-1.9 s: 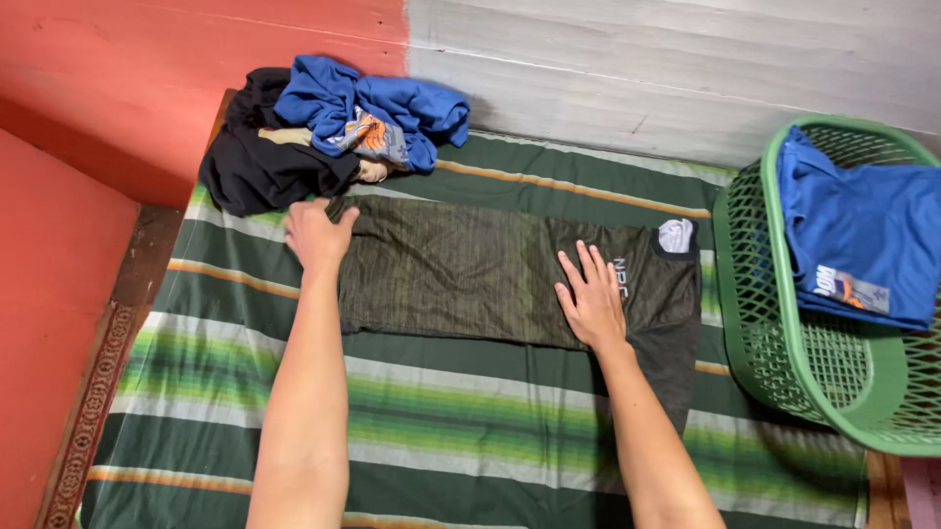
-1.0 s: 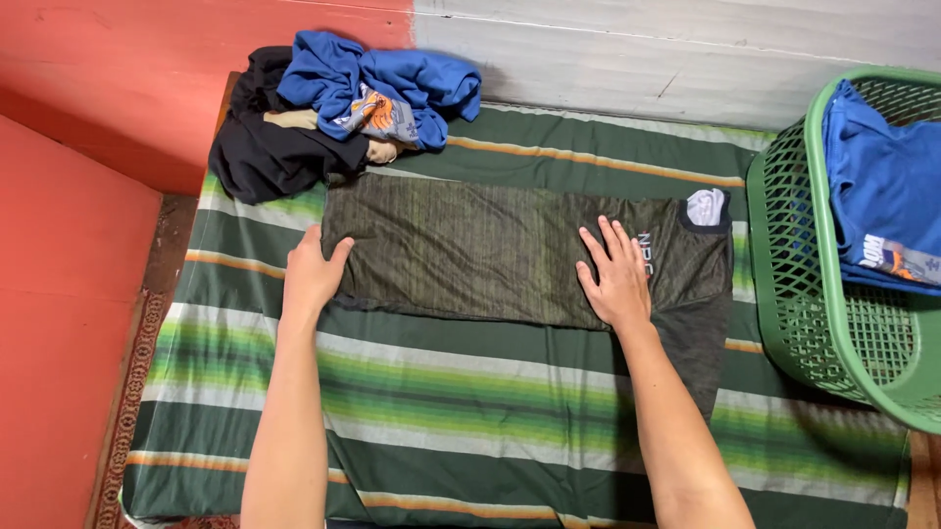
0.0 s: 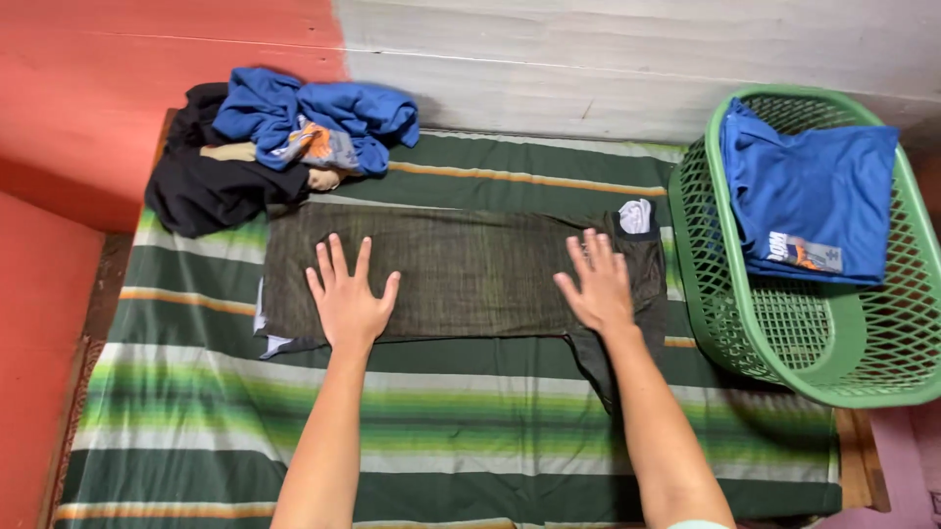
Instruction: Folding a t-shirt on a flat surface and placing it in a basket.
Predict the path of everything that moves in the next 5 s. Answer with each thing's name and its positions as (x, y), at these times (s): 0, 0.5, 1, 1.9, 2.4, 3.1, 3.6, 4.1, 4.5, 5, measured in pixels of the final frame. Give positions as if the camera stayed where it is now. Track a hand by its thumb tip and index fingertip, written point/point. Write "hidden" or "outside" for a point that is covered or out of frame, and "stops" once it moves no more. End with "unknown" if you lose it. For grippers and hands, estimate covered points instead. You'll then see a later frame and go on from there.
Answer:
left hand: (396, 274)/(364, 237) (396, 274)/(366, 237) (393, 273)/(360, 234) (401, 254)/(375, 225) (303, 267)/(259, 247) (406, 278)/(388, 242) (405, 278)/(388, 243) (406, 279)/(390, 243) (405, 279)/(389, 243) (510, 270)/(505, 230)
right hand: (558, 276)/(574, 235) (615, 259)/(622, 230) (524, 259)/(531, 223) (524, 258)/(529, 220) (525, 258)/(531, 221) (586, 286)/(610, 251) (510, 272)/(514, 235) (571, 232)/(597, 199) (553, 251)/(567, 213) (564, 250)/(578, 212)

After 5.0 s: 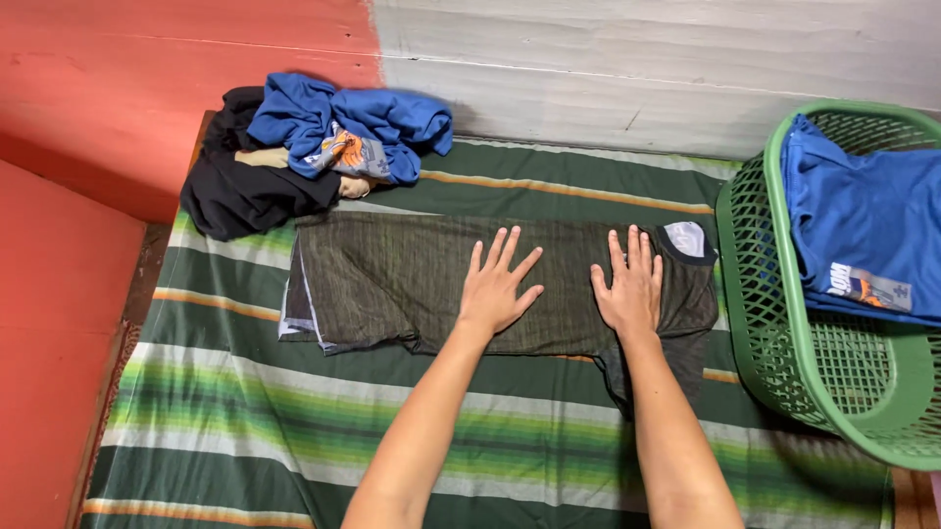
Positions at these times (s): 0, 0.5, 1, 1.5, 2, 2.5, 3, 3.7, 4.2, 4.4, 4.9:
left hand: (537, 287)/(535, 245) (322, 263)/(298, 256) (301, 276)/(278, 278) (325, 246)/(304, 233) (359, 235)/(353, 218) (419, 256)/(399, 227) (440, 277)/(420, 240) (528, 335)/(542, 314) (660, 349)/(661, 340) (607, 289)/(593, 264) (589, 300)/(579, 292)
right hand: (595, 270)/(613, 232) (597, 269)/(615, 231) (597, 269)/(615, 231) (598, 268)/(617, 231) (593, 268)/(605, 237) (570, 268)/(580, 233) (638, 289)/(668, 259) (689, 354)/(699, 346) (722, 333)/(711, 323) (716, 325)/(718, 308) (647, 311)/(666, 280)

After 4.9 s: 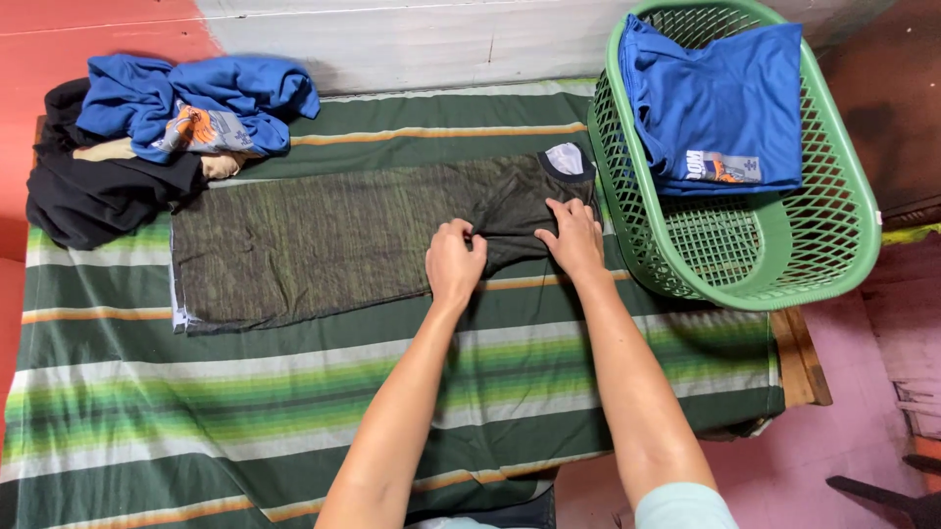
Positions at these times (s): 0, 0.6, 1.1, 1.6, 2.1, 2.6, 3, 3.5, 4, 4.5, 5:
dark olive green NPC t-shirt: (390, 240) (393, 234) (399, 234) (388, 236) (391, 232) (392, 231) (395, 243) (414, 242) (405, 231) (403, 227) (394, 241)
left hand: (478, 236)/(469, 231) (504, 242)/(501, 228) (511, 271)/(503, 258) (504, 237)/(497, 218) (521, 332)/(525, 312) (522, 336)/(525, 325) (351, 235)/(333, 198) (332, 237)/(313, 207) (223, 260)/(171, 275) (220, 258)/(193, 269) (197, 276)/(174, 276)
right hand: (538, 235)/(549, 202) (561, 228)/(558, 203) (561, 230)/(565, 207) (565, 213)/(569, 198) (568, 317)/(574, 296) (599, 319)/(597, 306) (470, 247)/(469, 209) (491, 235)/(500, 199) (492, 275)/(516, 220) (513, 272)/(487, 232) (532, 291)/(492, 242)

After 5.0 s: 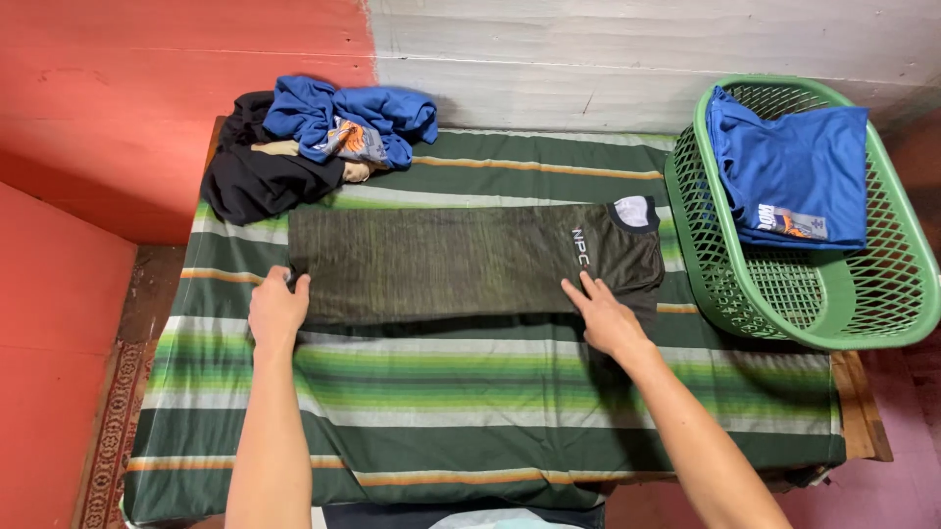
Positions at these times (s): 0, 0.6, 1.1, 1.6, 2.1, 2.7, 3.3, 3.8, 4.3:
dark olive green NPC t-shirt: (478, 264) (466, 276) (469, 277) (464, 279) (465, 277) (458, 272) (462, 261) (461, 272) (461, 271)
left hand: (305, 275)/(284, 272) (299, 255)/(277, 237) (400, 266)/(381, 237) (399, 266)/(381, 235) (401, 266)/(382, 235) (551, 366)/(590, 349) (596, 387)/(604, 370) (404, 270)/(388, 237) (406, 273)/(392, 239)
right hand: (599, 326)/(565, 276) (588, 279)/(600, 248) (520, 278)/(522, 239) (546, 281)/(555, 244) (576, 298)/(585, 263) (616, 327)/(640, 332) (645, 339)/(664, 325) (504, 281)/(507, 245) (516, 261)/(531, 222)

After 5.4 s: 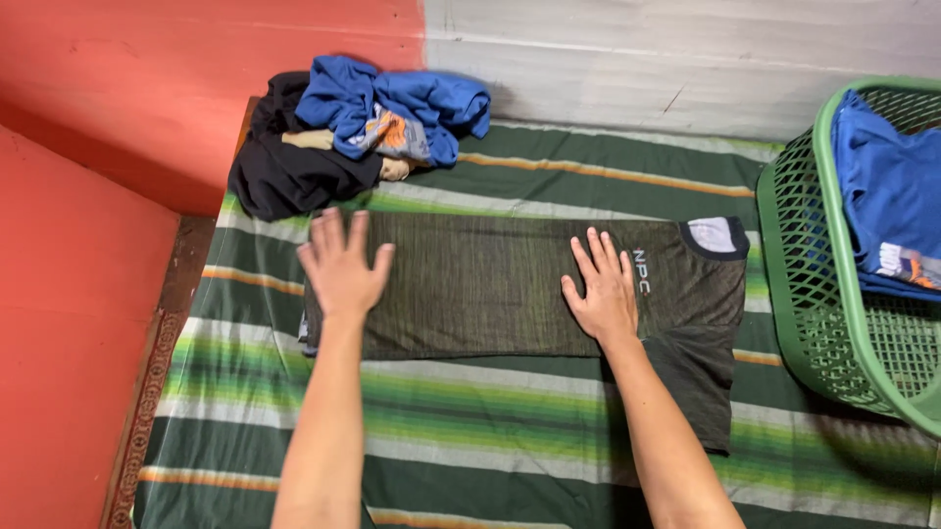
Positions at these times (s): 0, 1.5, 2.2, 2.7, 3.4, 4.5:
left hand: (398, 249)/(373, 212) (446, 267)/(431, 232) (444, 263)/(431, 229) (447, 264)/(432, 229) (448, 264)/(431, 228) (535, 286)/(525, 245)
right hand: (564, 280)/(573, 239) (536, 285)/(548, 241) (637, 297)/(663, 256) (582, 317)/(598, 271) (615, 288)/(632, 251) (616, 287)/(631, 249)

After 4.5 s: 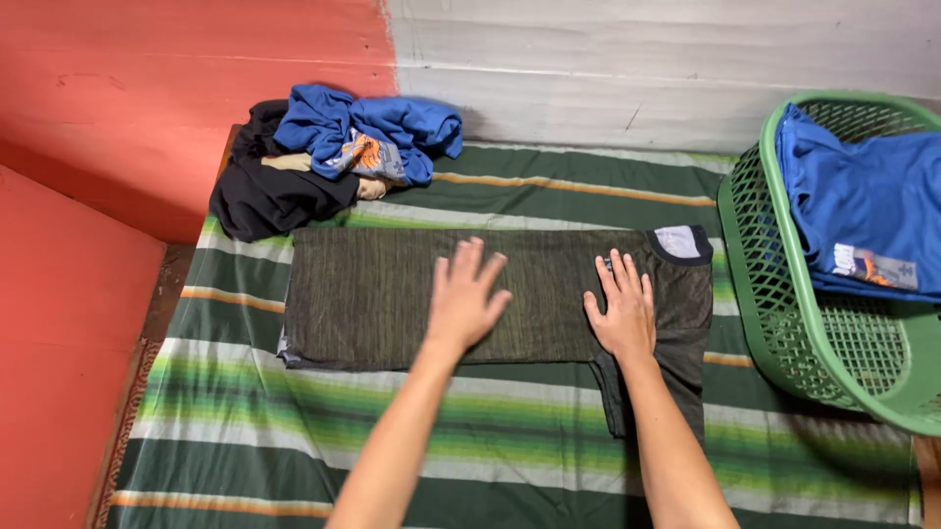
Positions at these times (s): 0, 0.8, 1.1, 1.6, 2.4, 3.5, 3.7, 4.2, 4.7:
left hand: (508, 295)/(498, 255) (448, 322)/(427, 277) (328, 291)/(293, 263) (419, 260)/(393, 222) (426, 288)/(410, 256) stops
right hand: (587, 294)/(599, 256) (591, 290)/(603, 254) (589, 291)/(601, 254) (590, 292)/(602, 256) (487, 294)/(494, 253) (610, 277)/(650, 246) (506, 299)/(509, 256) (508, 291)/(526, 244) (668, 294)/(694, 266)

